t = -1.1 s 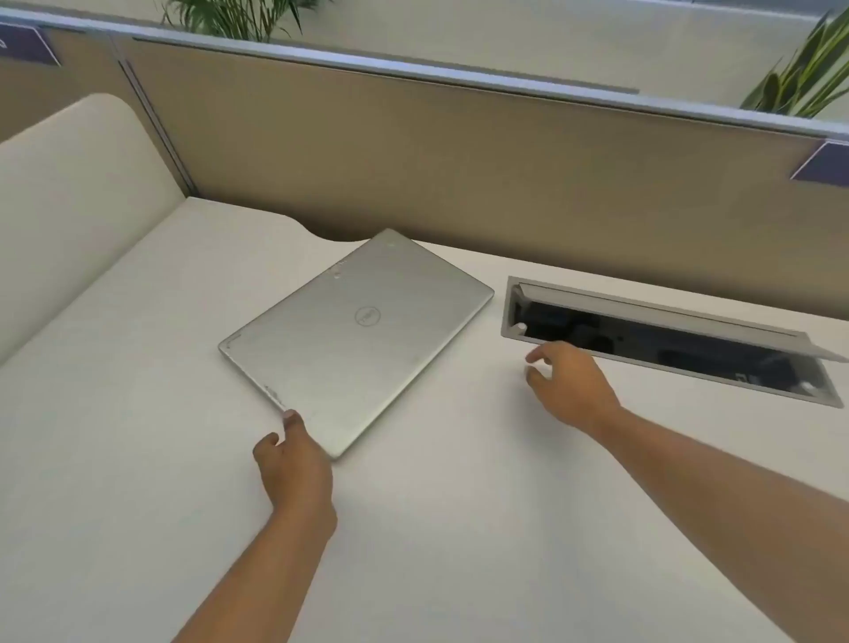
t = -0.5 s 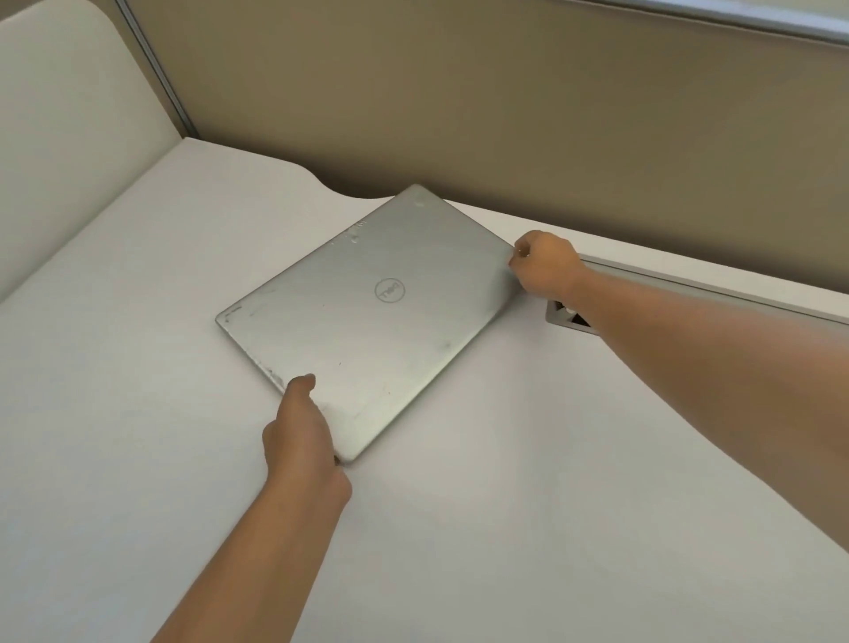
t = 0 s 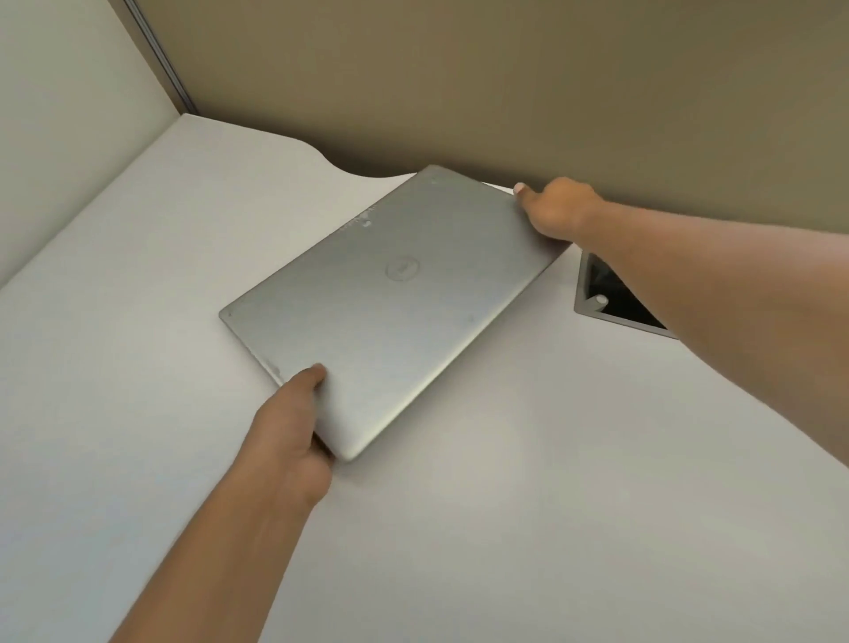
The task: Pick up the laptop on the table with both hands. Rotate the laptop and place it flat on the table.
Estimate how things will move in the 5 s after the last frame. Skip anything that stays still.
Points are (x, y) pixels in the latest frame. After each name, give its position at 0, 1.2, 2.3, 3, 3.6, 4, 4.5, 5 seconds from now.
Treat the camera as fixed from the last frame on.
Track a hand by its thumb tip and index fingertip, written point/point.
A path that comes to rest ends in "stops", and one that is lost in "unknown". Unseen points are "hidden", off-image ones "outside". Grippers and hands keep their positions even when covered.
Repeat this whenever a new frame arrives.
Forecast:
silver Dell laptop: (401, 274) outside outside outside outside outside outside outside
left hand: (335, 367)/(337, 373) outside outside outside outside outside outside outside
right hand: (521, 185)/(545, 209) outside outside outside outside outside outside outside

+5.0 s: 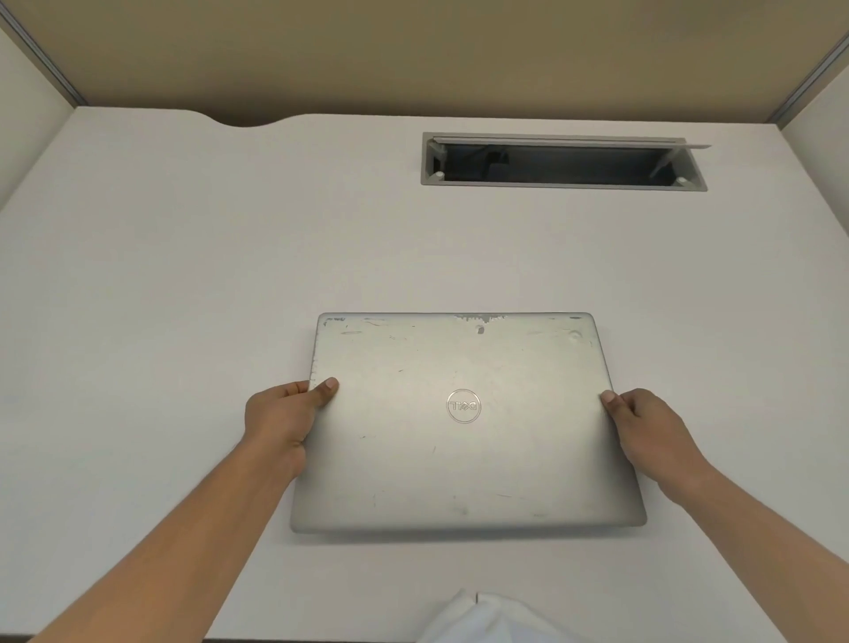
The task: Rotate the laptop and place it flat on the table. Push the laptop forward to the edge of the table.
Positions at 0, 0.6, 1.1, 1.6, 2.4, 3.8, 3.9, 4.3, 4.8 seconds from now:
silver Dell laptop: (464, 408) (468, 410) (467, 410) (467, 407) (451, 310) (439, 244) stops
left hand: (341, 381)/(326, 385) (346, 387)/(323, 381) (361, 397)/(312, 380) (367, 379)/(315, 369) (355, 282)/(307, 278) (355, 224)/(316, 221) (356, 227)/(318, 223) (395, 229)/(371, 207) (388, 232)/(374, 206)
right hand: (607, 390)/(625, 424) (592, 403)/(617, 422) (582, 389)/(612, 370) (581, 384)/(610, 363) (571, 277)/(579, 274) (532, 221)/(553, 214) (532, 222)/(556, 215) (485, 221)/(509, 187) (486, 224)/(498, 198)

